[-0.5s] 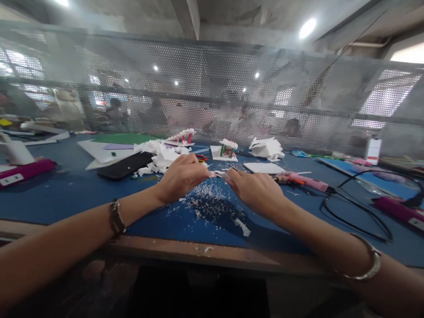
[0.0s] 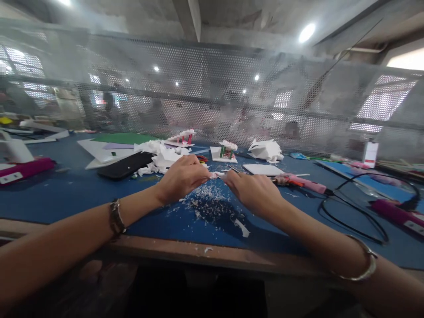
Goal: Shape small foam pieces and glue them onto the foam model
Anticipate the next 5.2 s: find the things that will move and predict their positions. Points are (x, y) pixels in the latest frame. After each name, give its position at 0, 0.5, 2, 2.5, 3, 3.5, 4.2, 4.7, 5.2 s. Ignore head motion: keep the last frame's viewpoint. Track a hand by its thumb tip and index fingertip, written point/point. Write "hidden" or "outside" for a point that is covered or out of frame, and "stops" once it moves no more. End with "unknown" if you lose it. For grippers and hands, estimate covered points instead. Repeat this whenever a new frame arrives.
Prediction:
small white foam piece: (212, 175) (201, 173) (203, 178) (202, 175) (199, 177) (194, 179) (192, 188) (200, 180) (202, 180)
left hand: (209, 178)/(211, 178) (210, 173)/(206, 177) (206, 169)/(202, 185) (206, 166)/(202, 184) (205, 167)/(201, 181) (207, 166)/(199, 180) (207, 183)/(199, 191) (210, 183)/(193, 189) (209, 181)/(194, 188)
right hand: (227, 182)/(231, 183) (227, 178)/(229, 178) (226, 182)/(229, 183) (226, 179)/(226, 179) (225, 182)/(227, 182) (228, 178)/(229, 178) (223, 183)/(224, 183) stops

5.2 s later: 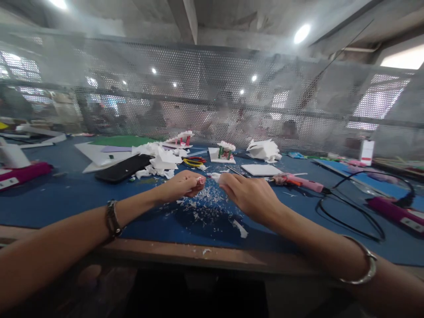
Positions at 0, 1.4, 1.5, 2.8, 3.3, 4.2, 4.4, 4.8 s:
small white foam piece: (200, 181) (179, 156) (183, 156) (197, 163) (199, 161) (200, 165) (204, 175) hidden
scissors with yellow and red handles: (193, 162) (193, 159) (203, 151) (224, 181) (224, 182) (221, 183) (222, 187) (224, 189)
left hand: (207, 181)/(193, 189) (182, 150)/(182, 159) (186, 151)/(186, 160) (204, 159)/(202, 169) (203, 160)/(202, 171) (202, 170)/(201, 180) (207, 177)/(206, 188) (207, 179)/(202, 191)
right hand: (221, 187)/(222, 187) (194, 161)/(195, 157) (203, 153)/(205, 149) (214, 195)/(222, 179) (215, 195)/(224, 177) (214, 191)/(227, 185) (212, 197)/(227, 183) (212, 192)/(230, 190)

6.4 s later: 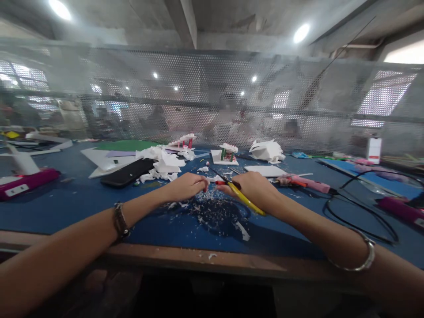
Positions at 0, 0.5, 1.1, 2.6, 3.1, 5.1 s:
scissors with yellow and red handles: (233, 188) (235, 148) (230, 132) (194, 167) stops
foam house model with green posts: (225, 155) (225, 155) (225, 155) (226, 156) (227, 164) (225, 157)
left hand: (205, 183)/(202, 194) (189, 170)/(179, 169) (211, 161)/(212, 162) (200, 141)/(200, 142) (214, 152)/(216, 153) (222, 177)/(220, 180)
right hand: (219, 187)/(236, 194) (233, 149)/(245, 155) (230, 134)/(239, 134) (229, 153)/(225, 148) (227, 160)/(226, 151) unknown

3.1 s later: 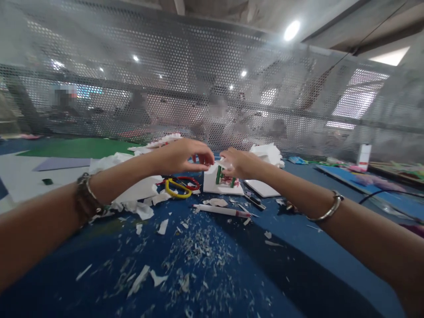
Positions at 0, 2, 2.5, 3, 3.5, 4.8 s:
pink hot glue gun: (289, 206) hidden (265, 188) (260, 187) (259, 185) (258, 183)
left hand: (209, 168)/(211, 167) (222, 209)/(218, 210) stops

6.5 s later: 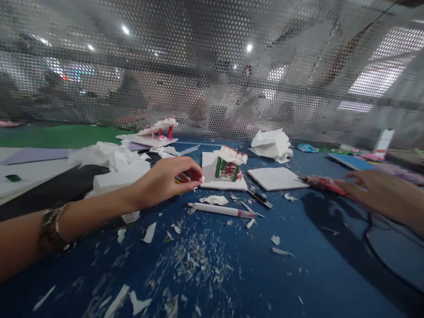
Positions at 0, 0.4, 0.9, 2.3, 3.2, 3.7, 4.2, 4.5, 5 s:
left hand: (201, 184)/(201, 183) (222, 181)/(223, 180) (227, 180)/(228, 182) (229, 182)/(228, 180) (220, 181)/(228, 184) (229, 179)/(229, 177) (229, 180)/(228, 181) (225, 180)/(225, 181) (229, 180)/(226, 180)

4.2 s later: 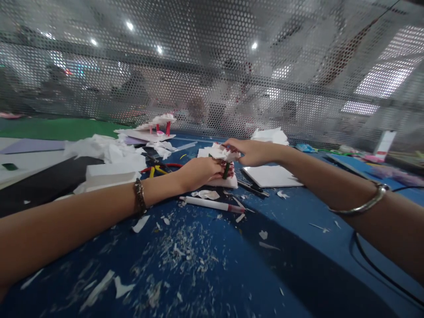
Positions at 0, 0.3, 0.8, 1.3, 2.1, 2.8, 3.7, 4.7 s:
small white foam piece: hidden hidden hidden hidden hidden hidden (223, 181) (218, 169)
left hand: (223, 176)/(222, 177) (219, 176)/(219, 177) (223, 176)/(221, 176) (221, 175)/(220, 175) (217, 177)/(219, 176) (220, 179)/(219, 175) (226, 184)/(223, 182) (218, 168)/(213, 172)
right hand: (234, 163)/(223, 153) (235, 164)/(222, 151) (232, 166)/(222, 151) (233, 167)/(222, 151) (236, 166)/(223, 152) (235, 167)/(223, 152) (230, 187)/(217, 174) (260, 162)/(257, 171)

